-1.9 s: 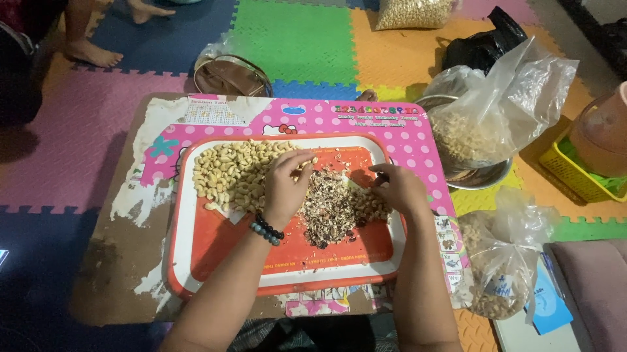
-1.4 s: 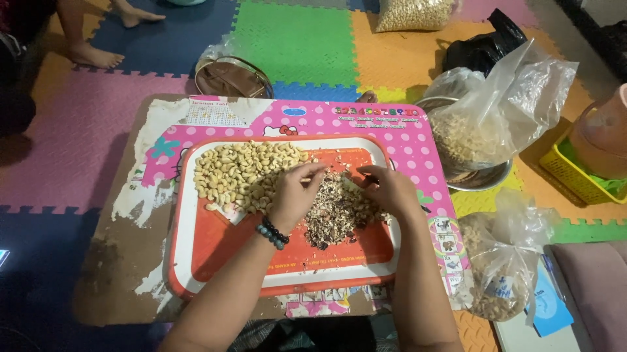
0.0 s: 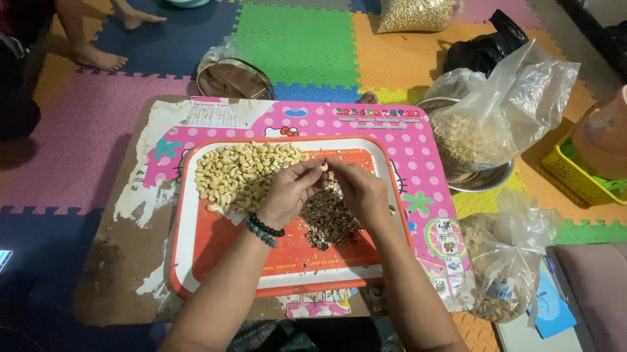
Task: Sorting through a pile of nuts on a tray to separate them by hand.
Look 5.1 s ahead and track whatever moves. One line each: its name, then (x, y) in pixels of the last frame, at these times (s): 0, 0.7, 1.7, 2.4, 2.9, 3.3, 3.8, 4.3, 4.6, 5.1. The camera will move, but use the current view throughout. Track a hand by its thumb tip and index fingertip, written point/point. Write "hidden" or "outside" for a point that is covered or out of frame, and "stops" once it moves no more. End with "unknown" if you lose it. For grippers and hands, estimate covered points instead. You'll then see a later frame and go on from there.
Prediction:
small dark-handled peeling knife: (333, 174) (335, 175) (337, 175) (343, 181) (335, 173) (336, 173) (341, 173) (376, 169) (391, 177) (381, 187)
cashew nut: (324, 167) (325, 167) (322, 165) (324, 170) (324, 168) (325, 167) (319, 162) (308, 157) hidden hidden
left hand: (319, 167)/(321, 162) (322, 170)/(321, 157) (325, 173)/(320, 156) (324, 174)/(321, 158) (318, 164)/(321, 160) (323, 169)/(320, 162) (312, 159)/(318, 163) (303, 153)/(306, 161) (274, 146)/(261, 142) (311, 166)/(308, 155)
right hand: (336, 170)/(329, 163) (334, 170)/(329, 159) (328, 178)/(329, 163) (331, 176)/(329, 164) (331, 173)/(328, 160) (331, 174)/(328, 157) (339, 169)/(334, 155) (360, 166)/(366, 141) (380, 189)/(382, 165) (375, 202)/(373, 180)

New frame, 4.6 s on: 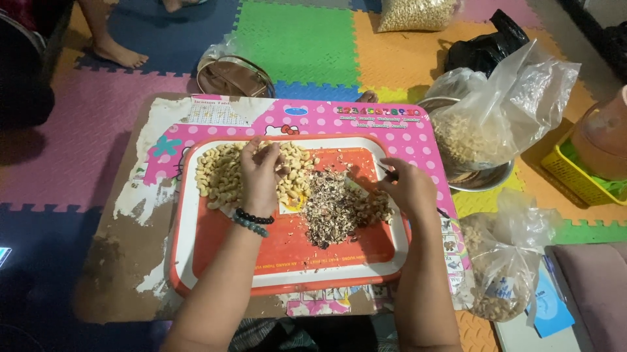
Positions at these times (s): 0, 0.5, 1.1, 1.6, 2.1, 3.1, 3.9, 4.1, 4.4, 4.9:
small dark-handled peeling knife: (391, 175) (381, 185) (361, 164) (339, 174) stops
left hand: (274, 144)/(261, 139) (311, 164)/(308, 153) (321, 168)/(323, 160) (323, 166)/(322, 161) (324, 166)/(323, 162) (318, 162)/(316, 158) (324, 169)/(318, 164) (322, 164)/(318, 165) (319, 161)/(318, 165) (318, 161)/(321, 169)
right hand: (380, 187)/(382, 163) (375, 200)/(374, 178) (356, 157)/(348, 143) (335, 174)/(328, 158) (336, 169)/(332, 154) (334, 172)/(329, 157) (334, 174)/(327, 164) (339, 169)/(334, 156) (332, 173)/(326, 157) (332, 171)/(328, 155)

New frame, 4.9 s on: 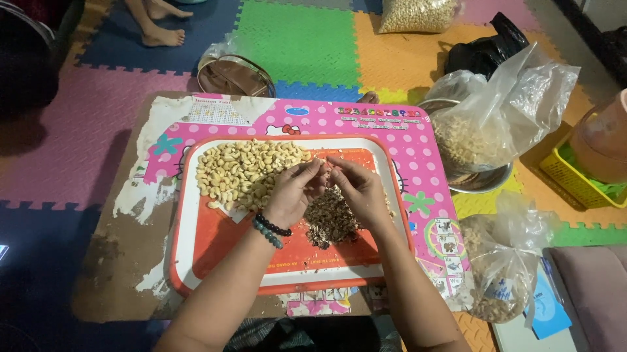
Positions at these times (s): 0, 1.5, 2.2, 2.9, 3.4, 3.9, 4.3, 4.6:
small dark-handled peeling knife: (336, 171) (394, 165) (375, 170) (351, 169) (342, 173) stops
cashew nut: hidden hidden (344, 175) (322, 160) (325, 161) stops
left hand: (318, 161)/(321, 169) (298, 160)/(295, 148) (333, 180)/(337, 173) (318, 163)/(321, 156) (323, 167)/(322, 157) stops
right hand: (333, 171)/(329, 155) (384, 169)/(390, 143) (355, 183)/(359, 152) (343, 165)/(338, 151) (332, 173)/(329, 155) (333, 172)/(331, 160) (335, 173)/(330, 163) (331, 172)/(329, 157)

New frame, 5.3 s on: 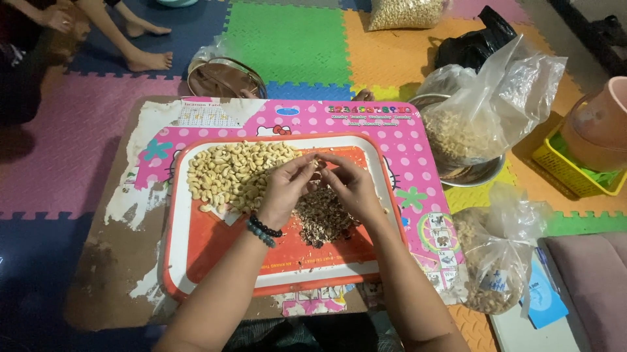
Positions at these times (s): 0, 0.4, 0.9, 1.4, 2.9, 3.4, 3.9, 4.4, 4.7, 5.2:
small dark-handled peeling knife: (331, 170) (330, 171) (333, 173) hidden hidden (329, 173) (336, 173) (338, 177) (375, 160) (362, 180)
cashew nut: (315, 162) (315, 163) (316, 166) (316, 165) (314, 162) (313, 164) (312, 166) (316, 167) (293, 152) hidden
left hand: (313, 165)/(313, 155) (314, 167)/(313, 154) (316, 170)/(314, 156) (317, 170)/(315, 162) (313, 168)/(310, 161) (314, 168)/(312, 162) (309, 167)/(312, 162) (313, 166)/(317, 167) (291, 155)/(290, 153) (309, 169)/(308, 159)
right hand: (323, 172)/(321, 154) (322, 174)/(321, 155) (321, 173)/(320, 157) (326, 170)/(320, 164) (323, 175)/(317, 167) (328, 178)/(319, 160) (329, 172)/(324, 156) (332, 178)/(322, 163) (366, 163)/(370, 142) (357, 194)/(350, 172)

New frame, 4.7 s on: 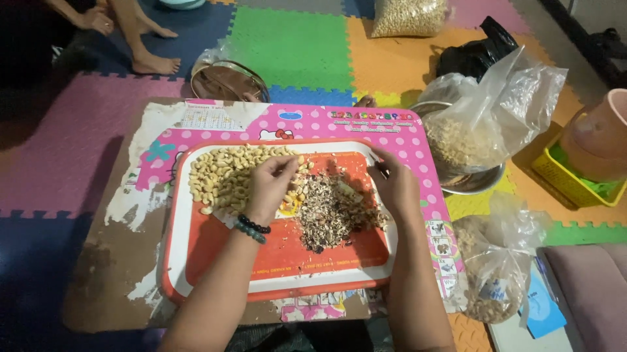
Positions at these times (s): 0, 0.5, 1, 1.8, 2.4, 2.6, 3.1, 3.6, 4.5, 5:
small dark-handled peeling knife: (380, 168) (367, 188) (380, 188) (405, 201) (350, 180) (351, 174) (335, 178) stops
cashew nut: hidden hidden hidden hidden (331, 175) (326, 173) (320, 173) (321, 173) (319, 171) (316, 169)
left hand: (297, 162)/(296, 160) (314, 176)/(314, 166) (313, 192)/(326, 164) (318, 189)/(327, 174) (328, 184)/(325, 172) (321, 177)/(323, 168) (318, 177)/(318, 164) (320, 178)/(318, 167) (322, 174)/(316, 169) (316, 173)/(315, 163)
right hand: (371, 171)/(375, 150) (361, 201)/(355, 179) (367, 210)/(371, 185) (355, 192)/(356, 184) (329, 179)/(334, 178) (347, 166)/(336, 155) (328, 180)/(326, 167) (325, 184)/(323, 171) (332, 177)/(324, 166) (330, 179)/(326, 162)

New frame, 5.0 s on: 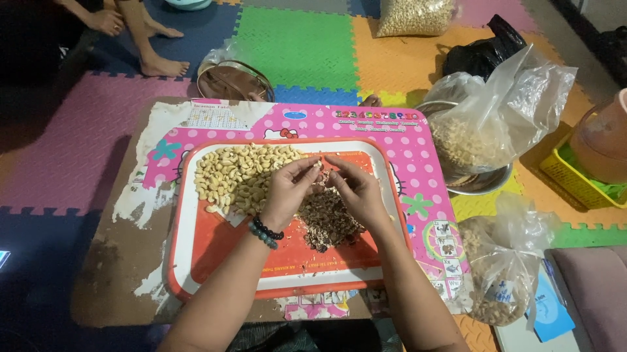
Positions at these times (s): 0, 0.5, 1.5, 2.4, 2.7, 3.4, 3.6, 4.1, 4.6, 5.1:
small dark-handled peeling knife: (335, 173) (349, 171) (374, 168) (340, 176) stops
cashew nut: hidden hidden (348, 174) (326, 169) stops
left hand: (317, 169)/(317, 159) (319, 176)/(317, 170) (327, 180)/(329, 171) (320, 173)/(321, 162) (323, 174)/(322, 162) (327, 175)/(322, 164) (323, 174)/(319, 162) stops
right hand: (332, 175)/(328, 157) (330, 179)/(323, 172) (348, 179)/(356, 145) (332, 178)/(328, 160) (330, 178)/(328, 161) (334, 174)/(330, 167) (331, 177)/(331, 158) (330, 183)/(326, 169) (330, 178)/(326, 162) (327, 181)/(324, 168)

